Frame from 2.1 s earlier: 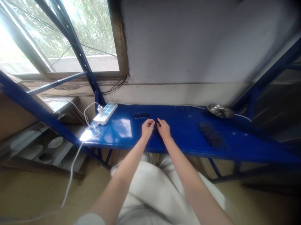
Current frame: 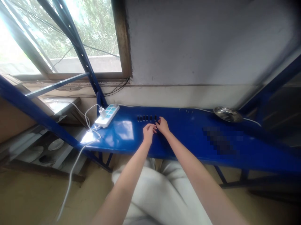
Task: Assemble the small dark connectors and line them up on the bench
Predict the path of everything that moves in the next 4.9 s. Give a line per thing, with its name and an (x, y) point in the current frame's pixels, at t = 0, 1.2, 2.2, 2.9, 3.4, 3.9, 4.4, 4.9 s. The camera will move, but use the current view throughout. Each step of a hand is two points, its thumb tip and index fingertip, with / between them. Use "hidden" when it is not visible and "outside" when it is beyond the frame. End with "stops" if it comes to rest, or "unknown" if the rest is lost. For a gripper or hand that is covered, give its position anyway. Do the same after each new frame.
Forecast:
small dark connector: (156, 118) (155, 118) (155, 118) (155, 118) (155, 118) (159, 118) (163, 114) (170, 111)
left hand: (153, 126)/(156, 127) (156, 129)/(159, 130) (156, 129)/(159, 129) (154, 125)/(156, 130) (153, 125)/(155, 130) (156, 121)/(150, 116) (159, 114)/(163, 111) (164, 114)/(165, 110)
right hand: (157, 123)/(157, 117) (162, 128)/(160, 129) (162, 128)/(160, 129) (158, 123)/(159, 123) (155, 120)/(155, 120) (159, 121)/(158, 120) (163, 116)/(163, 117) (175, 108)/(174, 112)

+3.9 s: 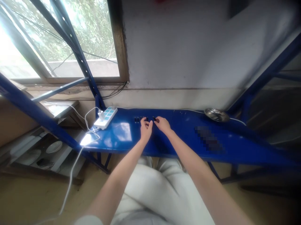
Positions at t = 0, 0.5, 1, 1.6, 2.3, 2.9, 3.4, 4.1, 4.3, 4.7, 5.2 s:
small dark connector: (155, 119) (157, 115) (162, 112) (162, 113) (159, 111) (159, 109) (157, 115) (166, 108) (165, 113) (163, 116) (166, 116)
left hand: (152, 122)/(147, 117) (154, 115)/(157, 113) (158, 115)/(158, 112) (157, 114)/(157, 113) (155, 107)/(153, 118) (155, 112)/(151, 112) (157, 115)/(155, 114) (144, 127)/(144, 128) (145, 130)/(145, 131) stops
right hand: (155, 121)/(154, 121) (158, 117)/(157, 118) (166, 110)/(166, 113) (167, 110)/(168, 112) (165, 109)/(165, 109) (165, 112)/(163, 111) (153, 119)/(155, 120) (163, 110)/(165, 112) (164, 113)/(165, 114) (163, 117)/(163, 118) (165, 118)/(166, 118)

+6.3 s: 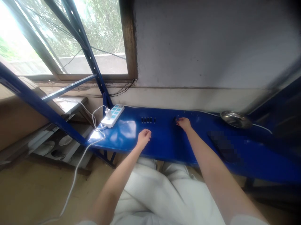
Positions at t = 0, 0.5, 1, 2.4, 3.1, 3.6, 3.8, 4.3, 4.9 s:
small dark connector: (155, 120) (155, 120) (155, 121) (167, 120) (165, 119) (162, 116) (162, 118) (162, 120) (174, 120)
left hand: (150, 132)/(151, 134) (150, 132)/(151, 134) (150, 132)/(151, 134) (165, 118)/(165, 115) (157, 112)/(155, 115) (162, 114)/(159, 117) (160, 114)/(159, 118) (162, 118)/(159, 117) (153, 129)/(153, 131)
right hand: (178, 122)/(177, 120) (159, 123)/(159, 121) (154, 122)/(155, 122) unknown

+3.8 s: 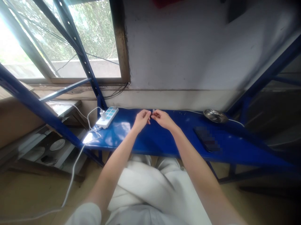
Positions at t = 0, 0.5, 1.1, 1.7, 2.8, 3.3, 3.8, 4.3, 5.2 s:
small dark connector: (152, 114) (152, 116) (164, 117) (166, 120) stops
left hand: (151, 112)/(150, 115) (152, 115)/(151, 115) (146, 127)/(146, 129) (147, 130)/(148, 133) (147, 130)/(148, 132) (147, 130)/(147, 132) (145, 121)/(145, 120) (146, 118)/(146, 116) (145, 116)/(146, 117)
right hand: (151, 116)/(153, 117) (149, 120)/(151, 121) (161, 118)/(162, 118) (166, 121)/(166, 121) (168, 122)/(167, 121) unknown

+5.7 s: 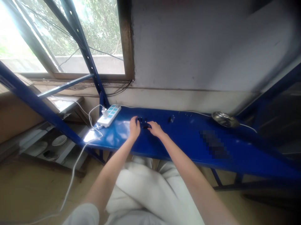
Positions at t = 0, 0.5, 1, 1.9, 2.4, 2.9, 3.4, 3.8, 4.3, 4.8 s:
small dark connector: (147, 126) (152, 124) (155, 120) (155, 116) (154, 115) (154, 117) (157, 118) (158, 117) (169, 122) (169, 122)
left hand: (137, 121)/(137, 117) (143, 123)/(141, 115) (147, 128)/(147, 122) (152, 117)/(152, 116) (152, 111)/(149, 118) (150, 115)/(147, 119) (157, 117)/(157, 116) (161, 115)/(159, 116) (171, 124)/(171, 123) (170, 123)/(170, 123)
right hand: (148, 128)/(146, 124) (153, 126)/(152, 125) (156, 122)/(155, 122) (157, 115)/(157, 114) (158, 112)/(158, 113) (158, 117)/(158, 117) (161, 120)/(157, 117) (167, 122)/(165, 121) (176, 125)/(175, 124) (173, 124)/(173, 125)

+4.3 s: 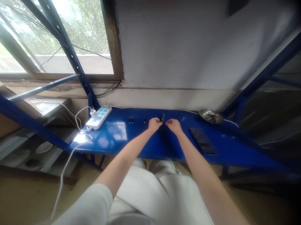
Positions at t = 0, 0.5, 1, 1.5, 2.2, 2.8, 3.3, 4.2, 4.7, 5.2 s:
small dark connector: (145, 121) (145, 121) (145, 121) (147, 120) (151, 118) (145, 125) (143, 125) (142, 121) (146, 118) (144, 122)
left hand: (162, 123)/(161, 122) (160, 122)/(161, 123) (160, 123)/(160, 123) (153, 119)/(152, 115) (149, 116)/(147, 116) (145, 122)/(144, 119) (142, 122)/(143, 119) (137, 114)/(138, 123) (141, 117)/(139, 119) (144, 117)/(143, 117)
right hand: (166, 123)/(166, 123) (164, 123)/(164, 123) (163, 123)/(163, 124) (165, 124)/(167, 122) (161, 121)/(161, 121) (151, 113)/(151, 124) (150, 116)/(151, 126) (147, 118)/(148, 120) (149, 119)/(149, 119) (143, 123)/(145, 123)

